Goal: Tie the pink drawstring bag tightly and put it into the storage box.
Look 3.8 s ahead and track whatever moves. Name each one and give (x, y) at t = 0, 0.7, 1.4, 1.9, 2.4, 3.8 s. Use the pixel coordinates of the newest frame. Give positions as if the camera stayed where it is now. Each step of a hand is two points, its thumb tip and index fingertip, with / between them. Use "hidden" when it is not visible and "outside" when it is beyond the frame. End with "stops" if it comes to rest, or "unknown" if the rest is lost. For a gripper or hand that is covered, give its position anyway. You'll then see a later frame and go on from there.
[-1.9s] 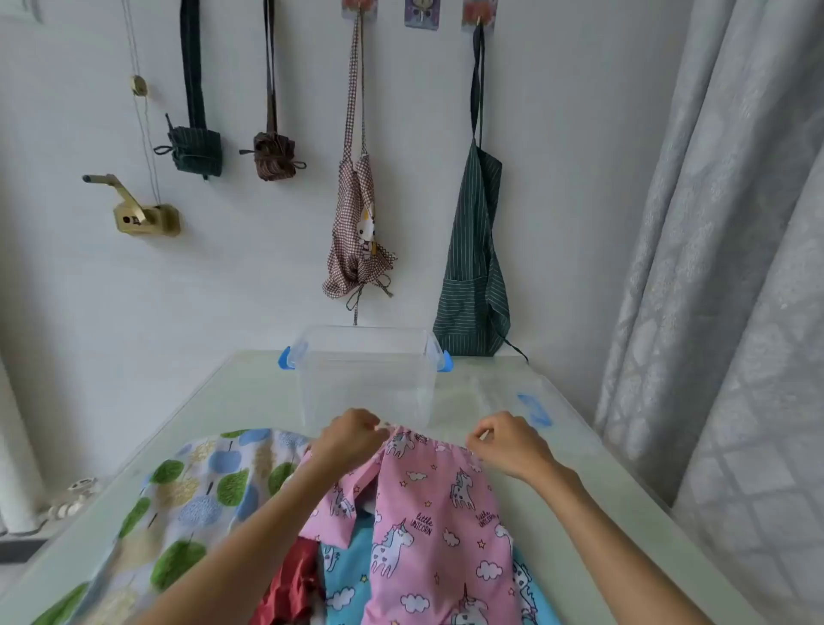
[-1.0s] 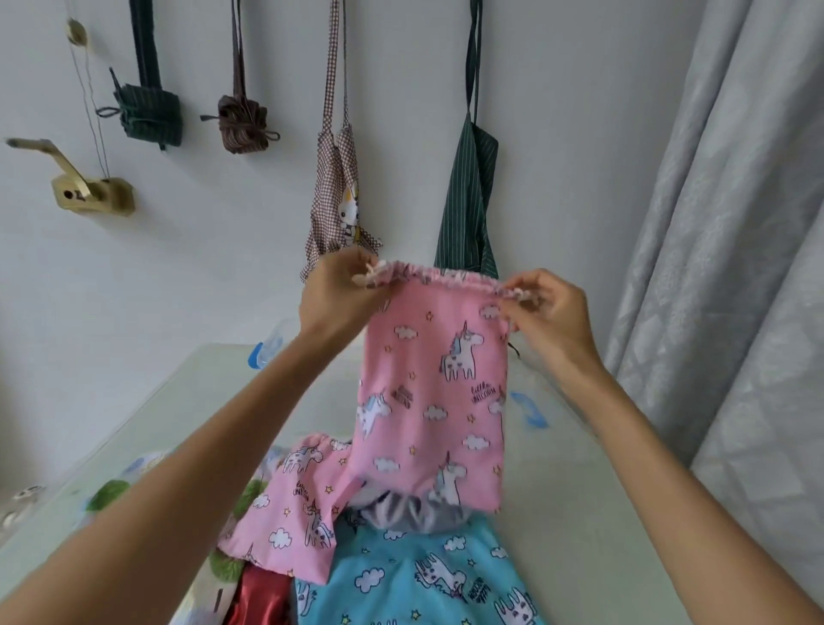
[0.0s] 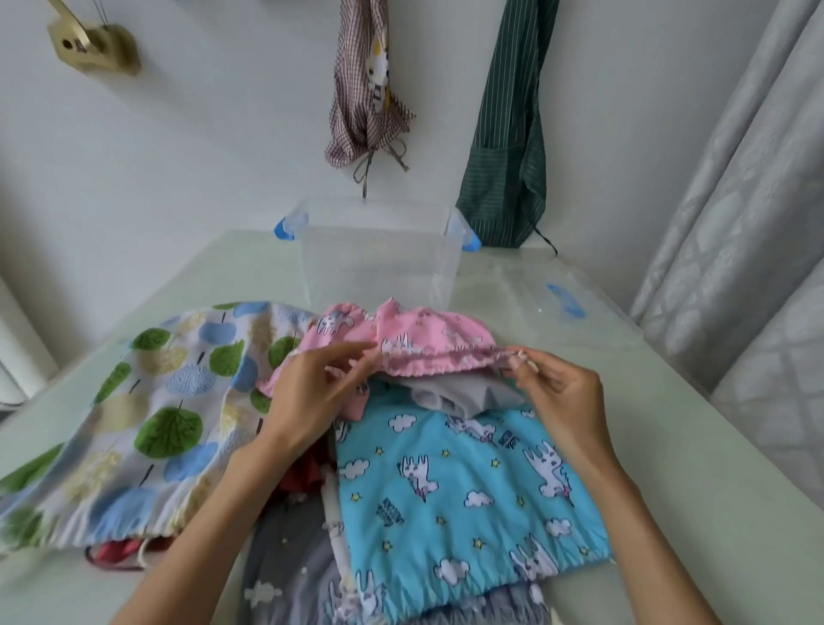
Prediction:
larger pink unicorn drawstring bag: (433, 340) (424, 329) (434, 328) (429, 294) (436, 299) (415, 291)
left hand: (381, 359)/(381, 338) (290, 324)/(294, 329) (432, 360)/(419, 350) (414, 261)/(394, 295) (405, 285)/(405, 310) (402, 239)/(428, 243)
right hand: (511, 364)/(506, 345) (617, 353)/(605, 364) (462, 371)/(469, 368) (444, 291)/(448, 315) (457, 278)/(454, 300) (411, 314)/(412, 334)

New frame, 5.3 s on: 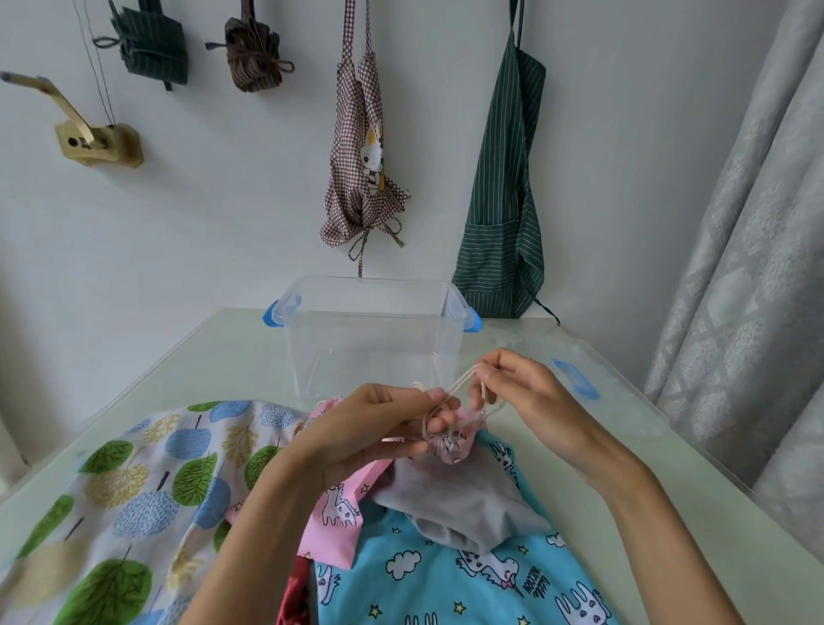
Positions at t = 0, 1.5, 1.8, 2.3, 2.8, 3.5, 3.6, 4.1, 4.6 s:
larger pink unicorn drawstring bag: (453, 436) (439, 420) (442, 420) (455, 414) (441, 415) (442, 403) (441, 395) (437, 402) (435, 413)
left hand: (447, 391)/(467, 412) (443, 376)/(441, 379) (455, 379)/(452, 381) (459, 380)/(454, 389) (436, 356)/(429, 373) (429, 348)/(444, 350) (423, 339)/(434, 333) (406, 340)/(421, 348) (406, 337)/(437, 345)
right hand: (474, 365)/(468, 389) (439, 386)/(427, 384) (459, 378)/(436, 388) (495, 348)/(508, 350) (480, 342)/(473, 347) (450, 365)/(443, 362) (467, 355)/(463, 349) (483, 367)/(480, 389) (481, 402)/(481, 423)

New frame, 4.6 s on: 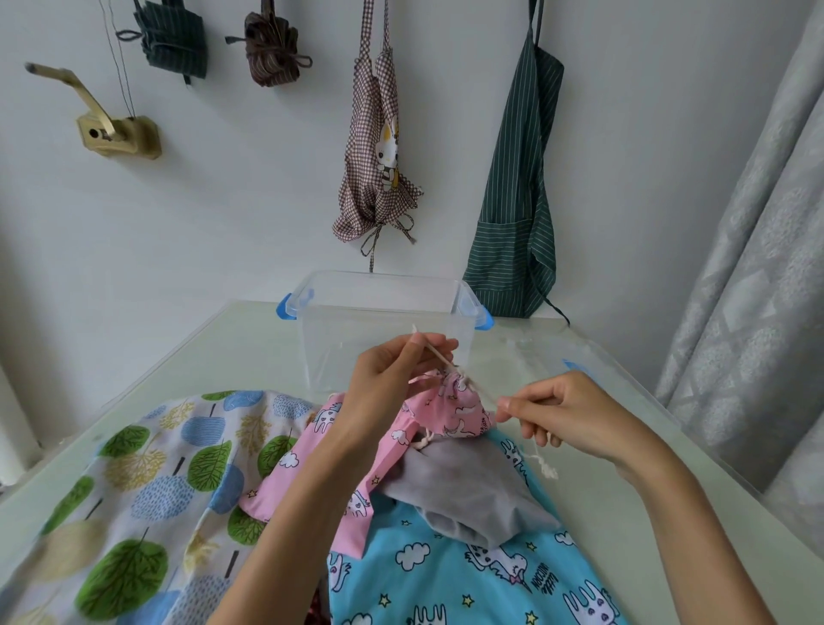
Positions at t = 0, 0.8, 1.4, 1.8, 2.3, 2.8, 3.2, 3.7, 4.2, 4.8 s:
larger pink unicorn drawstring bag: (447, 408) (449, 424) (451, 446) (449, 431) (449, 438) (449, 422) (450, 412) (449, 411) (438, 421) (433, 341)
left hand: (420, 332)/(451, 340) (520, 463)/(499, 500) (460, 417)/(461, 447) (451, 418)/(453, 405) (448, 406)/(446, 398) (447, 374)/(437, 377) (445, 374)/(445, 379) (436, 377)/(432, 401) (406, 385)/(385, 400) (418, 295)/(417, 299)
right hand: (493, 399)/(492, 420) (479, 341)/(476, 406) (482, 421)/(483, 428) (464, 448)/(467, 468) (444, 417)/(446, 412) (451, 381)/(437, 386) (472, 357)/(474, 365) (492, 355)/(500, 387) (461, 425)/(462, 390) (470, 297)/(456, 273)

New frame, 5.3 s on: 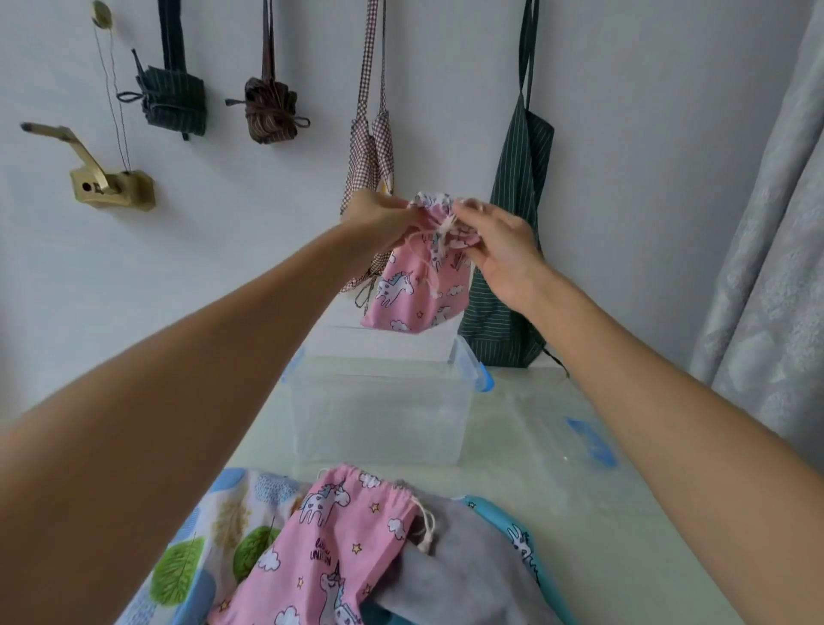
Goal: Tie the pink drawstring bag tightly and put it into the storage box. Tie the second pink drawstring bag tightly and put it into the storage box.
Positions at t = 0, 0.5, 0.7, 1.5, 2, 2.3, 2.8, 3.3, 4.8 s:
larger pink unicorn drawstring bag: (420, 271) (427, 431) stops
smaller pink unicorn drawstring bag: (324, 548) (324, 548) (324, 548) (328, 555) (436, 374) (440, 510) (442, 521) (446, 511) (453, 479)
left hand: (435, 224)/(431, 221) (412, 353)/(417, 355) (419, 378)/(408, 394) (350, 496)/(333, 490) (406, 346)/(405, 349) (383, 560)/(414, 550) (395, 548)/(407, 515) (320, 529)/(332, 569) (442, 461)/(445, 473)
right hand: (449, 210)/(448, 210) (423, 355)/(438, 397) (444, 370)/(456, 398) (402, 519)/(423, 553) (502, 356)/(491, 354) (521, 560)/(502, 556) (517, 581)/(506, 610) (590, 559)/(588, 614) (477, 465)/(486, 504)

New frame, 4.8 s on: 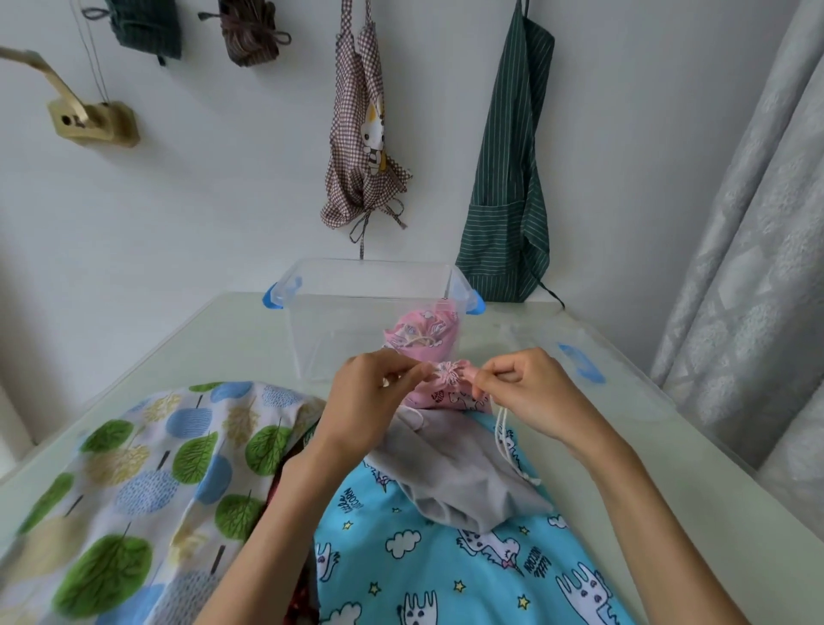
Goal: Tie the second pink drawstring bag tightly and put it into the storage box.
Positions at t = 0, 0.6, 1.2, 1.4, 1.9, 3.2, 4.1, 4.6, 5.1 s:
smaller pink unicorn drawstring bag: (444, 388) (440, 390) (428, 389) (431, 404) (453, 424) (440, 402) (438, 402) (446, 392) (445, 384)
left hand: (430, 363)/(434, 374) (432, 346)/(431, 401) (407, 329)/(424, 338) (407, 352)/(428, 353) (472, 420)/(469, 447) (439, 393)/(445, 387) (446, 367)/(437, 361) (433, 346)/(452, 350) (427, 335)/(446, 342)
right hand: (462, 364)/(470, 397) (447, 376)/(456, 404) (448, 383)/(436, 366) (434, 424)/(422, 427) (491, 384)/(535, 430) (471, 436)/(453, 433) (443, 375)/(426, 379) (472, 350)/(441, 348) (479, 351)/(477, 367)

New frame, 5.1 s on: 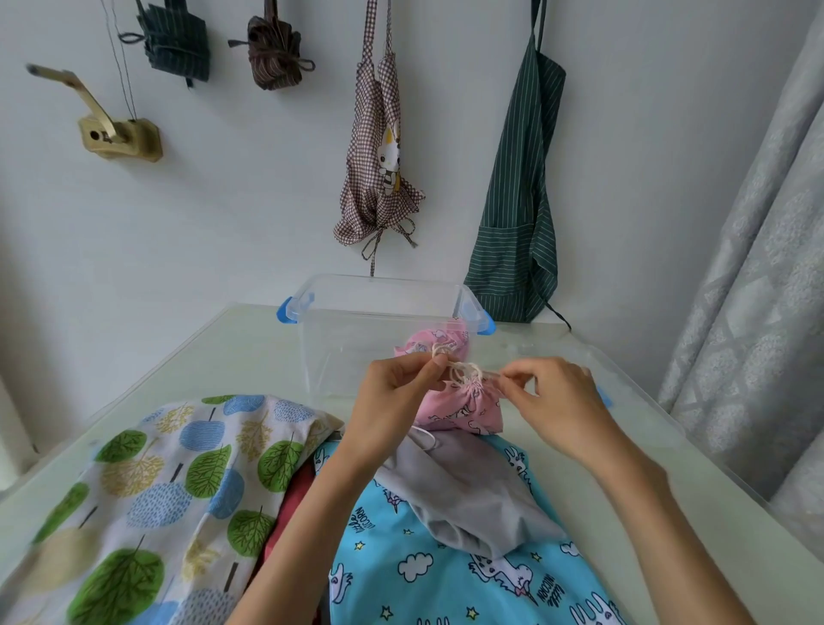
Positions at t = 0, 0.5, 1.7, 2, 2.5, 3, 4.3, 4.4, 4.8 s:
smaller pink unicorn drawstring bag: (460, 405) (463, 401) (443, 410) (449, 414) (472, 442) (467, 436) (452, 429) (451, 429) (459, 420)
left hand: (444, 355)/(463, 363) (447, 354)/(463, 361) (385, 359)/(390, 360) (409, 351)/(425, 364) (512, 441)/(508, 478) (474, 409)/(486, 438) (448, 412)/(442, 399) (441, 402)/(440, 391) (455, 384)/(448, 382)
right hand: (494, 372)/(491, 388) (526, 365)/(543, 399) (478, 427)/(487, 457) (486, 413)/(504, 447) (477, 355)/(495, 401) (480, 427)/(465, 422) (458, 419)/(452, 409) (456, 422)/(452, 414) (464, 390)/(455, 402)

